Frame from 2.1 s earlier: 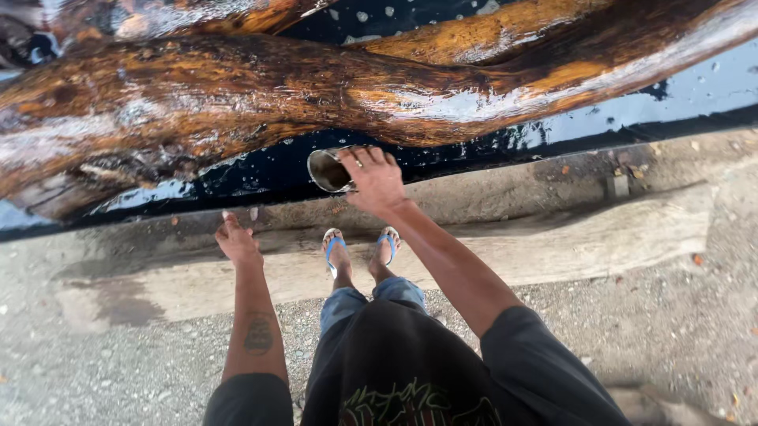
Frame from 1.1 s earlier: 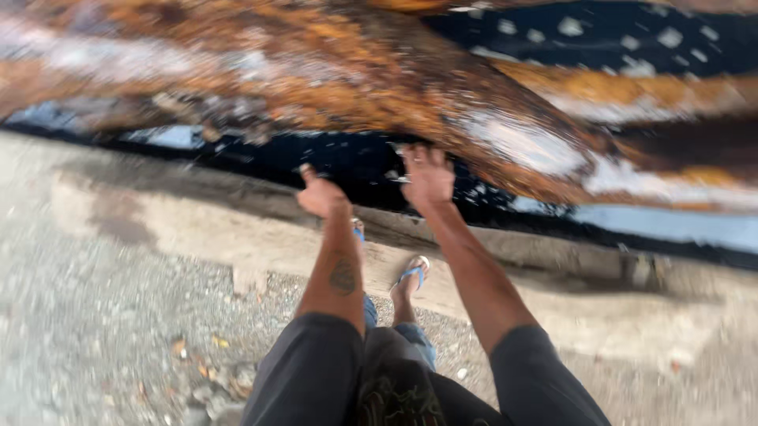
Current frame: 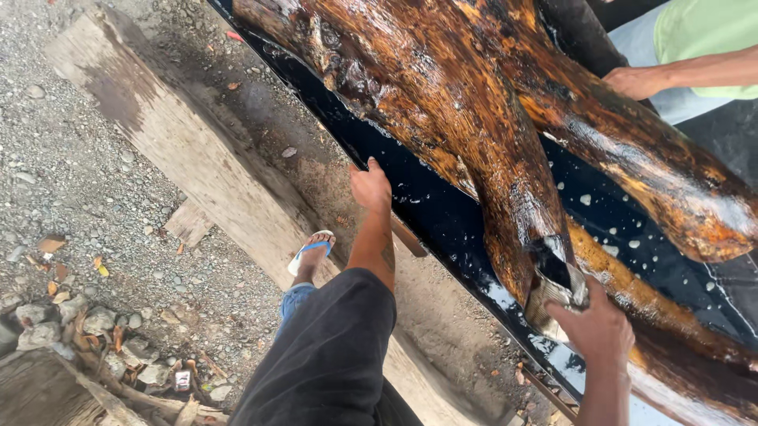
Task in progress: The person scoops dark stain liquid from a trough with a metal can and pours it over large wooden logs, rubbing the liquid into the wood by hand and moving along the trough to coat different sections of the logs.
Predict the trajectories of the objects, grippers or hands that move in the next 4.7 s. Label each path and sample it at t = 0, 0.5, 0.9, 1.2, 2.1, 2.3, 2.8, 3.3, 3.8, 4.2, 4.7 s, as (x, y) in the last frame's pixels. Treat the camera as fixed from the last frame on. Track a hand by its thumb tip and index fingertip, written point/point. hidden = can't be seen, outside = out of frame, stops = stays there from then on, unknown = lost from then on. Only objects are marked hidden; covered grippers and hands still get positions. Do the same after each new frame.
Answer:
dented metal can: (555, 291) (545, 223) (533, 298) (534, 263) (442, 220) (438, 225) (432, 207) (460, 198) (470, 168) (455, 230) (437, 227)
left hand: (370, 151)/(344, 160) (369, 147)/(340, 159) (367, 149)/(345, 158) (367, 150)/(350, 157) (367, 149)/(343, 154) (368, 151)/(350, 154) (368, 155)/(346, 158) (369, 155)/(342, 164) (368, 154)/(341, 162) (364, 158)/(345, 176) (365, 158)/(353, 169)
right hand: (552, 308)/(592, 278) (537, 243)/(587, 200) (530, 304)/(568, 268) (542, 268)/(574, 230) (435, 244)/(457, 210) (433, 243)/(456, 208) (429, 231)/(451, 197) (463, 211)/(496, 173) (479, 173)/(511, 138) (443, 257)/(484, 223) (440, 238)/(448, 212)

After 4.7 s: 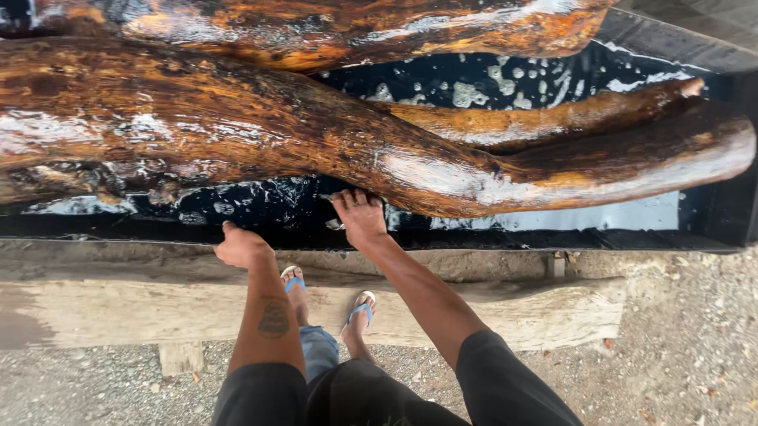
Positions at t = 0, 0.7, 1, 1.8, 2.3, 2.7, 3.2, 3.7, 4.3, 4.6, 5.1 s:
dented metal can: (339, 214) (317, 207) (334, 219) (308, 147) (91, 89) (38, 53) (316, 199) (312, 200) (320, 212) (324, 218) (332, 231)
left hand: (220, 218)/(226, 231) (217, 218)/(224, 241) (220, 218)/(232, 239) (219, 213)/(214, 232) (210, 214)/(208, 229) (203, 215)/(196, 230) (209, 212)/(206, 223) (202, 214)/(190, 232) (214, 216)/(211, 225) (213, 218)/(204, 228) (218, 224)/(226, 235)
right hand: (350, 221)/(336, 194) (331, 232)/(330, 189) (339, 243)/(358, 194) (307, 153)/(309, 93) (71, 94)/(52, 33) (44, 85)/outside (325, 221)/(309, 153) (333, 220)/(314, 179) (329, 217)/(315, 179) (323, 220)/(311, 183) (334, 248)/(372, 216)

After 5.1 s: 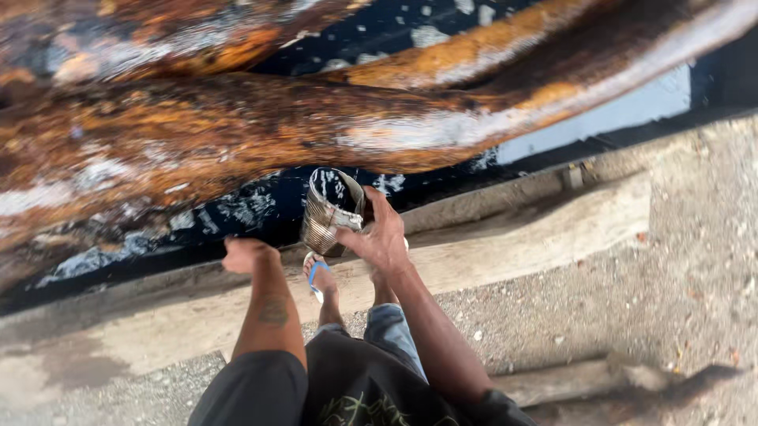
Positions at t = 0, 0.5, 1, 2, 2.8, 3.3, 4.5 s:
dented metal can: (333, 213) (412, 175) (377, 178) (303, 227) (279, 194) (280, 197) (105, 221)
left hand: (226, 235)/(239, 243) (224, 242)/(231, 241) (224, 236)/(228, 240) (315, 260)/(269, 212) (286, 219)/(270, 171) (277, 220)/(270, 178) (141, 238)/(45, 231)
right hand: (340, 230)/(367, 187) (443, 177)/(430, 173) (393, 191)/(411, 167) (299, 242)/(326, 226) (454, 168)/(437, 187) (449, 176)/(437, 195) (422, 164)/(451, 167)

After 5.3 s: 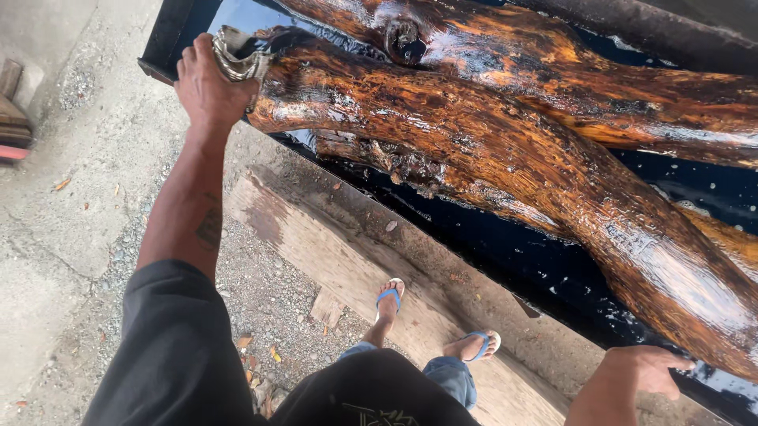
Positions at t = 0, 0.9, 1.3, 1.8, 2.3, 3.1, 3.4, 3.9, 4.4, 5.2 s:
dented metal can: (240, 62) (345, 99) (464, 199) (509, 247) (529, 260) (517, 204) (564, 219) (503, 254) (495, 245) (453, 200)
left hand: (248, 85)/(209, 42) (342, 129)/(346, 61) (443, 223)/(457, 171) (489, 257)/(519, 232) (508, 272)/(538, 243) (508, 226)/(529, 166) (545, 241)/(582, 178) (480, 264)/(509, 229) (479, 252)/(506, 228) (449, 225)/(435, 169)
right hand: (621, 359)/(677, 352) (642, 348)/(659, 377) (696, 377)/(669, 382) (691, 375)/(652, 385) (689, 373)/(652, 389) (676, 364)/(639, 379) (678, 365)/(642, 385) (684, 368)/(647, 380) (685, 371)/(651, 392) (681, 366)/(652, 385)

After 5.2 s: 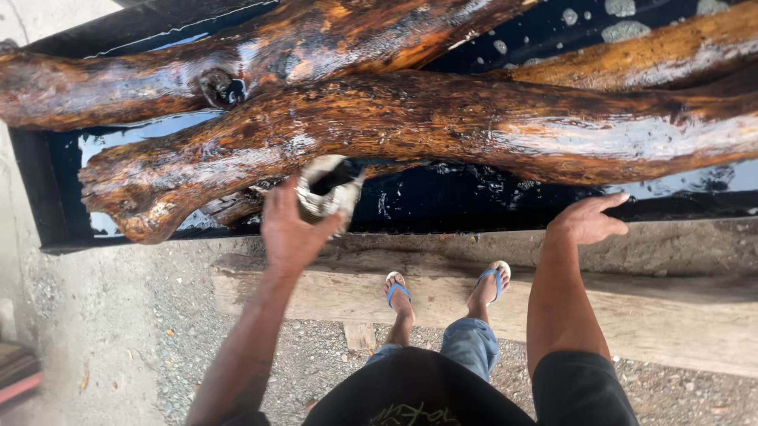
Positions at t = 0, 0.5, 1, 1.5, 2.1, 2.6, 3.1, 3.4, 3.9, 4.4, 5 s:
dented metal can: (328, 192) (234, 141) (304, 89) (415, 200) (435, 190) (435, 180) (376, 28) outside outside outside (446, 202)
left hand: (341, 214)/(294, 178) (249, 150)/(193, 106) (312, 107)/(271, 33) (406, 223)/(400, 176) (430, 209)/(435, 172) (436, 206)/(405, 155) (378, 62)/outside (415, 26)/outside outside (494, 14)/outside (432, 223)/(436, 178)
right hand: (626, 192)/(621, 222) (627, 191)/(620, 219) (626, 191)/(622, 223) (623, 194)/(620, 227) (624, 194)/(625, 229) (619, 193)/(614, 226) (611, 192)/(607, 224) (606, 192)/(598, 224) (601, 192)/(595, 223) (604, 185)/(600, 220) outside/(747, 217)

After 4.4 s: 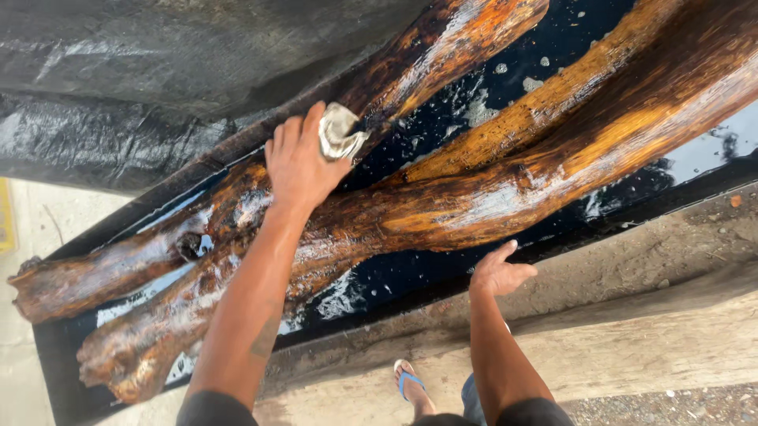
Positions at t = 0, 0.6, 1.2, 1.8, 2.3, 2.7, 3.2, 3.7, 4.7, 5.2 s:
dented metal can: (339, 133) (384, 292) (426, 269) (421, 279) (489, 239) (488, 235) (407, 278) (418, 274) (313, 195) (354, 115)
left hand: (343, 162)/(318, 105) (380, 314)/(368, 275) (424, 280)/(418, 249) (425, 303)/(397, 270) (493, 262)/(472, 213) (494, 259)/(463, 208) (407, 303)/(391, 264) (416, 282)/(408, 252) (324, 221)/(280, 190) (359, 137)/(330, 96)
right hand: (515, 237)/(530, 266) (677, 216)/(654, 225) (669, 203)/(665, 221) (662, 201)/(662, 224) (656, 206)/(657, 227) (655, 206)/(658, 227) (662, 204)/(668, 225) (668, 202)/(676, 228) (648, 204)/(656, 225) (642, 211)/(652, 229)

